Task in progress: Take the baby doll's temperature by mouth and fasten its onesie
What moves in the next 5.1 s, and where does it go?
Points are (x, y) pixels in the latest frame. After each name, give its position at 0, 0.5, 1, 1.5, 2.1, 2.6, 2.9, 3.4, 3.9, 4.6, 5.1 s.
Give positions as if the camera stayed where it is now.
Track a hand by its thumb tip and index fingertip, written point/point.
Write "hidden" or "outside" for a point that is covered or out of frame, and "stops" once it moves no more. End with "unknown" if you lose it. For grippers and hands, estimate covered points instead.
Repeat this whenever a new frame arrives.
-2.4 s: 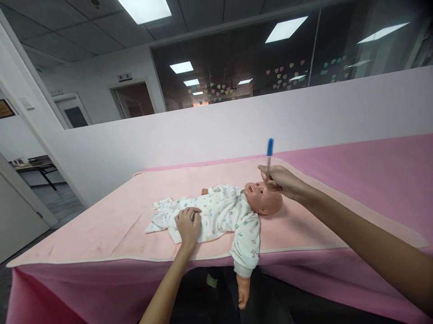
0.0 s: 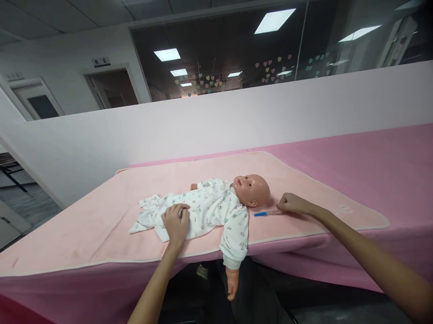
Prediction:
white patterned baby onesie: (204, 210) (204, 210) (204, 210) (202, 210) (199, 211) (199, 212) (199, 213) (199, 212) (200, 213) (194, 213) (192, 213)
left hand: (184, 210)/(190, 209) (184, 210)/(190, 209) (216, 181)/(222, 180) (226, 198)/(228, 195) (221, 197)/(223, 194) (220, 196)/(223, 194) (221, 196)/(224, 194) (221, 196)/(218, 199) (212, 198)/(211, 196) (210, 201)/(211, 199) (209, 201)/(212, 202)
right hand: (280, 208)/(290, 209) (278, 204)/(283, 209) (229, 187)/(226, 191) (231, 199)/(227, 189) (227, 197)/(222, 187) (226, 195)/(224, 186) (226, 194)/(223, 187) (227, 194)/(225, 186) (230, 192)/(228, 189) (217, 202)/(209, 197) (217, 201)/(208, 197)

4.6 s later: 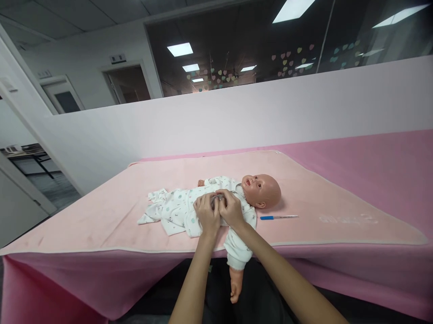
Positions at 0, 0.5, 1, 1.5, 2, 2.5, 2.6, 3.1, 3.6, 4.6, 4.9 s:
left hand: (216, 199)/(217, 197) (215, 199)/(218, 200) (217, 198)/(218, 196) (217, 198)/(218, 197) (215, 197)/(217, 195) (213, 197)/(216, 197) (213, 197)/(216, 197) (197, 204)/(204, 202) (201, 207)/(205, 204) stops
right hand: (223, 200)/(215, 194) (223, 200)/(214, 194) (224, 196)/(218, 193) (224, 196)/(220, 193) (221, 200)/(217, 190) (221, 198)/(216, 191) (221, 198)/(217, 191) (224, 198)/(218, 195) (207, 211)/(199, 209) (207, 207)/(203, 208) (207, 205)/(205, 208)

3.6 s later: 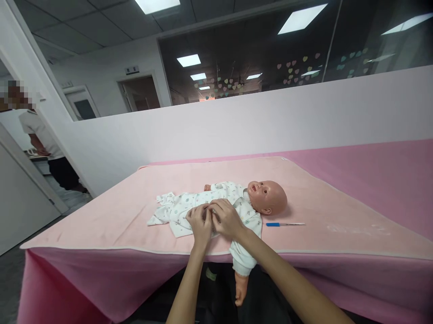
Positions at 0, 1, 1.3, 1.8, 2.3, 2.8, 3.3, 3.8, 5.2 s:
pen-like thermometer with blue cap: (285, 224) (285, 224) (285, 224) (285, 224) (284, 223) (282, 223) (248, 181) hidden hidden
white patterned baby onesie: (211, 211) (212, 211) (213, 210) (214, 210) (217, 211) (218, 210) (218, 205) (217, 208) (219, 209)
left hand: (208, 210)/(212, 208) (209, 208)/(213, 208) (209, 208)/(213, 208) (202, 207)/(202, 205) (226, 187)/(228, 187) (233, 192)/(232, 197) (220, 168)/(219, 169) (223, 172)/(225, 173) (228, 186)/(222, 189)
right hand: (214, 214)/(206, 212) (214, 210)/(210, 211) (214, 208)/(212, 211) (244, 205)/(236, 200) (304, 221)/(299, 219) (303, 225)/(298, 225) (259, 183)/(253, 185) unknown

